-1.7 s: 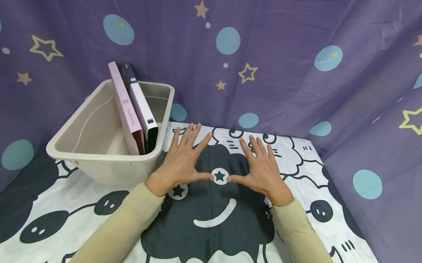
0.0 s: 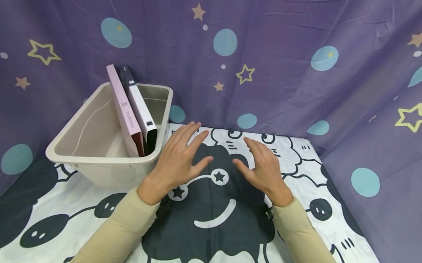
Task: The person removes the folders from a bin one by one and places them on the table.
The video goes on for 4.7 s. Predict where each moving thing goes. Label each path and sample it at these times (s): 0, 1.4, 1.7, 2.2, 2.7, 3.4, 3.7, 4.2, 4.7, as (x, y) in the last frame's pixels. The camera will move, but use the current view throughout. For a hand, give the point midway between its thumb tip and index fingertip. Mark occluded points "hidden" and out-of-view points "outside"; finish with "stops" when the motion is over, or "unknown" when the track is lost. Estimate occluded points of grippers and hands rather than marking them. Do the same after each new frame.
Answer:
left hand: (204, 146) (192, 145) (189, 145) (177, 141) (161, 140) (124, 136) (113, 137) (102, 137) (90, 136)
right hand: (234, 150) (217, 135) (212, 133) (206, 127) (201, 122) (191, 115) (185, 111) (179, 108) (172, 106)

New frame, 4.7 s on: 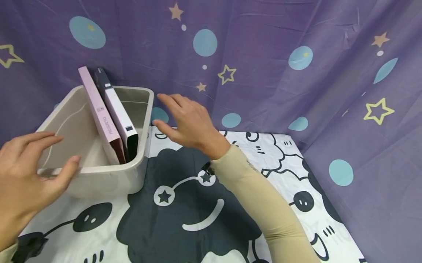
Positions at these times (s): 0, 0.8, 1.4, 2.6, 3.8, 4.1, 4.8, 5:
left hand: (61, 145) (48, 151) (47, 150) (37, 151) (41, 149) (45, 149) (41, 149) (41, 150)
right hand: (152, 109) (137, 106) (127, 107) (112, 112) (110, 116) (114, 116) (115, 119) (116, 119)

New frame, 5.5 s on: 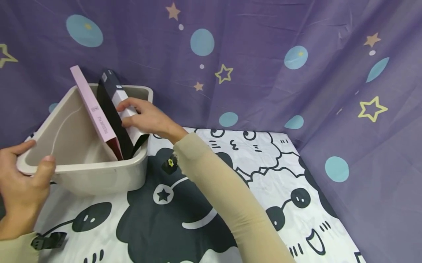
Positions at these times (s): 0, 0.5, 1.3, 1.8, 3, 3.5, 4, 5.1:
black folder with white spine label: (119, 118) (122, 118) (127, 117) (126, 117) (134, 113) (136, 111) (139, 108) (143, 104)
left hand: (36, 151) (37, 149) (45, 147) stops
right hand: (116, 118) (123, 117) (132, 115) (129, 114) (142, 106) (148, 103) (152, 100) (160, 96)

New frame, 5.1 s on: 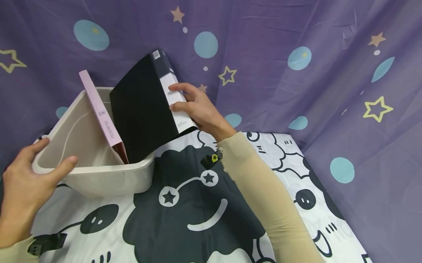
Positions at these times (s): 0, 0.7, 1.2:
black folder with white spine label: (149, 107) (158, 104) (164, 104)
right hand: (165, 99) (175, 96) (183, 95)

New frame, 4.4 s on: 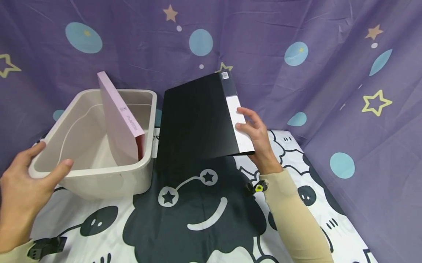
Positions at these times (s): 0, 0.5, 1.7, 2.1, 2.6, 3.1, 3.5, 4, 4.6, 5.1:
black folder with white spine label: (202, 123) (201, 129) (202, 139) (201, 141) (200, 143) (198, 145) (197, 146) (195, 149) (192, 153) (189, 156)
right hand: (233, 117) (231, 124) (230, 136) (229, 138) (228, 139) (225, 140) (224, 141) (221, 143) (216, 147) (211, 150)

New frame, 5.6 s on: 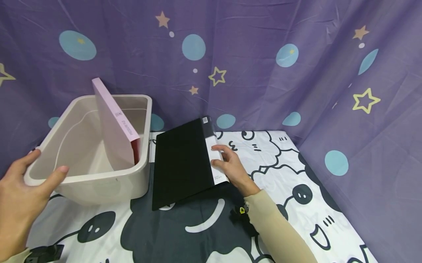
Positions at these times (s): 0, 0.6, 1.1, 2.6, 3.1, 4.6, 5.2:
right hand: (207, 155) (208, 157) (209, 159) (210, 166) (209, 167) (211, 165) (208, 160)

